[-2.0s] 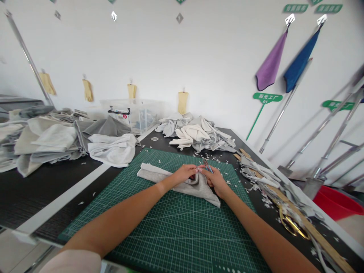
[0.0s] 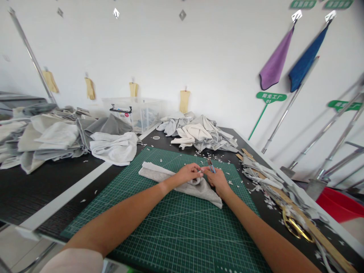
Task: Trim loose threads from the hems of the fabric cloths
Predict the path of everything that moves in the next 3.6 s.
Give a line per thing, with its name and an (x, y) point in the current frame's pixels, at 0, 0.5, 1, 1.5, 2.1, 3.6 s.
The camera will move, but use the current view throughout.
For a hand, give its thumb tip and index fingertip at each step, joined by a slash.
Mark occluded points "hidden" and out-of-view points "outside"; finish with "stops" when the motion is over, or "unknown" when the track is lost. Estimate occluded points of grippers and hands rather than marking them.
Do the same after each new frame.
blue thread snips: (212, 167) (212, 168) (210, 167) (204, 167) (202, 168) (201, 169)
left hand: (203, 175)/(201, 172) (200, 168)/(199, 174) stops
right hand: (202, 168)/(202, 170) (202, 169)/(202, 169) (203, 168)/(203, 170) (204, 167)/(204, 173) (203, 168)/(205, 177) (202, 170)/(202, 176)

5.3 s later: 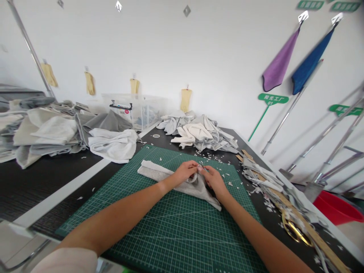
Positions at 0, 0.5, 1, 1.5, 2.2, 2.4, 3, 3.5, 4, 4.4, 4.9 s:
light grey hemmed cloth: (183, 186) (184, 182) (180, 165) (189, 145) (216, 157) (207, 180) (185, 214) stops
blue thread snips: (205, 169) (203, 173) (201, 177) (224, 156) (354, 145) (278, 135) (209, 167) stops
left hand: (201, 168)/(200, 168) (195, 155)/(198, 158) (191, 135)/(196, 138) (188, 111)/(194, 116) (165, 74)/(176, 85) (177, 107)/(182, 111) (203, 172)/(202, 169) (200, 168)/(198, 172) (199, 167)/(197, 168) (199, 167)/(198, 168) (200, 170)/(195, 173)
right hand: (200, 169)/(200, 172) (198, 172)/(203, 177) (198, 183)/(201, 185) (220, 155)/(219, 154) (317, 138)/(323, 136) (258, 141)/(260, 142) (205, 168)/(204, 168) (204, 167)/(204, 170) unknown

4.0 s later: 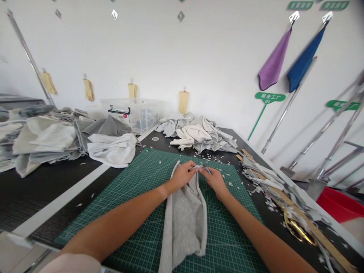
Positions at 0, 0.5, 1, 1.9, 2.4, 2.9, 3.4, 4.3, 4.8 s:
blue thread snips: (210, 170) (210, 170) (208, 170) (210, 170) (204, 170) (202, 169) stops

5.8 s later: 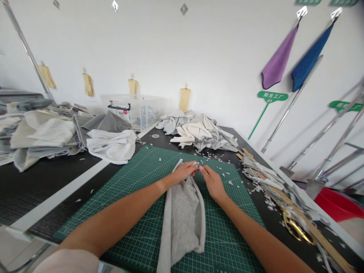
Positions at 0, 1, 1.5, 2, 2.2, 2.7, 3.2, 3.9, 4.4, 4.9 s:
light grey hemmed cloth: (184, 214) (184, 215) (184, 214) (186, 213) (186, 210) (187, 199) (186, 149) (192, 143) (197, 148) (197, 148)
blue thread snips: (201, 168) (201, 168) (204, 168) (206, 168) (206, 170) hidden hidden (215, 179) stops
left hand: (199, 165)/(195, 173) (200, 167)/(197, 175) (199, 166)/(199, 172) (197, 162)/(198, 163) (196, 152)/(197, 153) (198, 137)/(198, 137) (155, 98)/(156, 101) (141, 88)/(142, 92) (150, 93)/(151, 96) (153, 93)/(154, 96)
right hand: (202, 168)/(203, 176) (203, 168)/(203, 176) (207, 164)/(205, 171) (204, 168)/(204, 171) (205, 173)/(208, 173) (197, 167)/(200, 172) (227, 164)/(226, 169) (256, 135)/(243, 141) (258, 140)/(249, 133) (259, 136)/(250, 139)

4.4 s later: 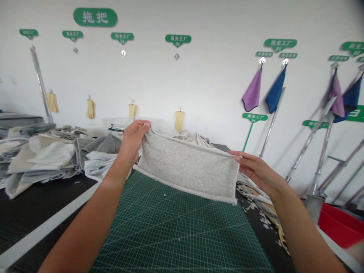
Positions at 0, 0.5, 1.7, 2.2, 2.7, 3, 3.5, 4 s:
light grey hemmed cloth: (188, 167) (188, 167) (194, 171) (194, 168) (203, 178) (202, 174) (200, 177) (203, 178)
left hand: (150, 124)/(151, 126) (153, 125)/(153, 126) (160, 130)/(160, 132) (164, 143)/(166, 141) (166, 155)/(163, 157) (165, 147)/(165, 153) (161, 142)/(157, 153) (160, 145)/(157, 155)
right hand: (236, 158)/(230, 152) (237, 155)/(231, 158) (241, 156)/(238, 162) (248, 156)/(241, 154) (252, 153)/(250, 156) (252, 156)/(246, 154) (255, 160)/(249, 161) (260, 156)/(256, 162)

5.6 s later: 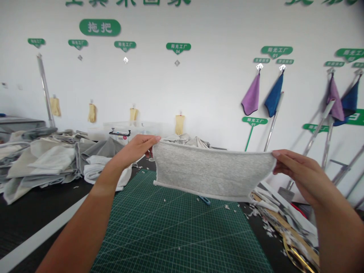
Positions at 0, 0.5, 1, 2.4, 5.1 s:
light grey hemmed cloth: (208, 173) (200, 195) (203, 214) (130, 163) (129, 165)
left hand: (160, 139)/(155, 151) (162, 160)/(155, 167) (183, 195)/(182, 189) (130, 167)/(129, 164) (158, 175)/(154, 179)
right hand: (273, 155)/(269, 157) (255, 169)/(252, 174) (227, 188)/(229, 193) (221, 195)/(222, 201) unknown

